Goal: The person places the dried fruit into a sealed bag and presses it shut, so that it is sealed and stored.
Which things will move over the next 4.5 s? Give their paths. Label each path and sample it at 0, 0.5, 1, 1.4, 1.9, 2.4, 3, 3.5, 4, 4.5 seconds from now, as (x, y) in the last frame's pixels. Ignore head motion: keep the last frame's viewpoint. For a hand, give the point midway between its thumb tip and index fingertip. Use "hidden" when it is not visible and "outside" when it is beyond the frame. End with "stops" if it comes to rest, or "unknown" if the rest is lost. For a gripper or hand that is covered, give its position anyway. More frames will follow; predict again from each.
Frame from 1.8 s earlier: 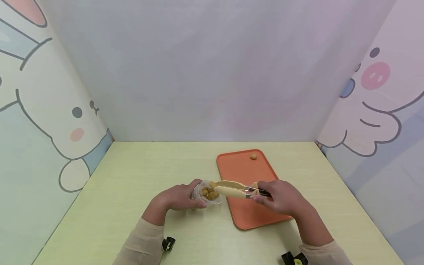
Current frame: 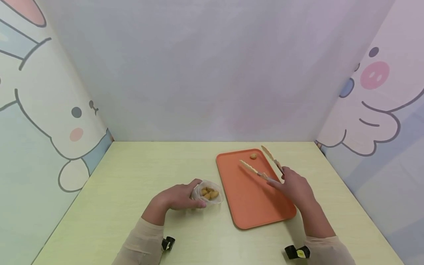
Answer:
tongs with yellow tips: (272, 172) (270, 172) (272, 172) (272, 173) (273, 173) (273, 171) (272, 168) (271, 167) (268, 168) (263, 173)
small tan dried fruit piece: (253, 156) (253, 156) (253, 156) (252, 156) (251, 156) (249, 154) (244, 148) (239, 145) (232, 147) (224, 155)

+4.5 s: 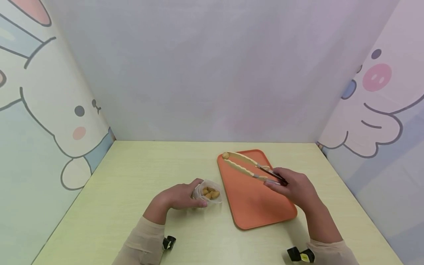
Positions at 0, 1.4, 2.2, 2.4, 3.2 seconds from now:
tongs with yellow tips: (264, 174) (252, 186) (262, 176) (266, 175) (307, 170)
small tan dried fruit piece: (225, 155) (208, 190) stops
right hand: (272, 183) (264, 198) (268, 187) (271, 183) (316, 184)

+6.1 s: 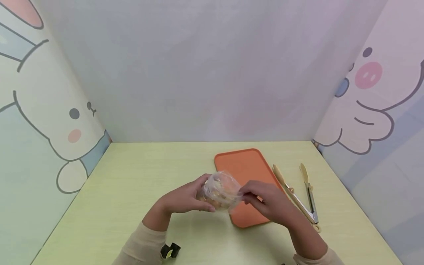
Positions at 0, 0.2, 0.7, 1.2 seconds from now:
clear zip bag of dried fruit: (219, 192) (221, 194) (222, 199) (227, 196)
right hand: (242, 201) (246, 201) (255, 198) (263, 188)

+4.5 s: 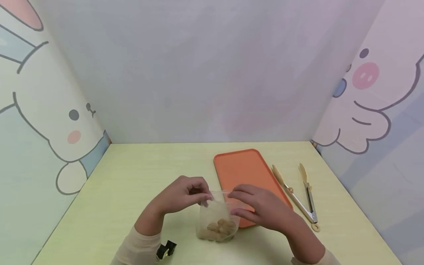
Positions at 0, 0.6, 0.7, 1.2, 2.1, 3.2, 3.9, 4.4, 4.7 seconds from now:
right hand: (231, 210) (241, 201) (241, 200) (243, 198) (243, 199) (248, 198) (247, 200) stops

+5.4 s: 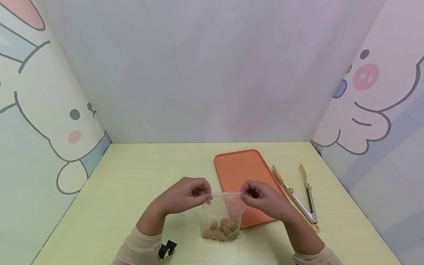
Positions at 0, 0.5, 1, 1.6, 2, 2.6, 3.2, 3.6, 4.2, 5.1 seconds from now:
left hand: (210, 201) (209, 201) (212, 201) (210, 202) (214, 203) (214, 202) (218, 205) (218, 206) (221, 206) (224, 207)
right hand: (242, 200) (242, 201) (240, 202) (239, 202) (237, 203) (237, 203) (235, 206) (234, 205) (232, 206) (230, 206)

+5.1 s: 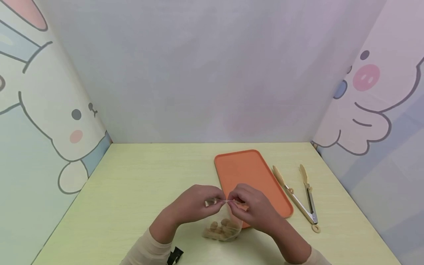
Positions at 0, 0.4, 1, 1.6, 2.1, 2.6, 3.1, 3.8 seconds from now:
clear zip bag of dried fruit: (223, 221) (223, 221) (222, 220) (222, 219) (222, 219) (222, 218) (223, 218) (213, 209)
left hand: (224, 207) (224, 208) (219, 206) (213, 206) (209, 204) (206, 203) (202, 203) (193, 191)
right hand: (230, 206) (229, 206) (231, 205) (235, 207) (239, 207) (242, 206) (244, 206) (233, 189)

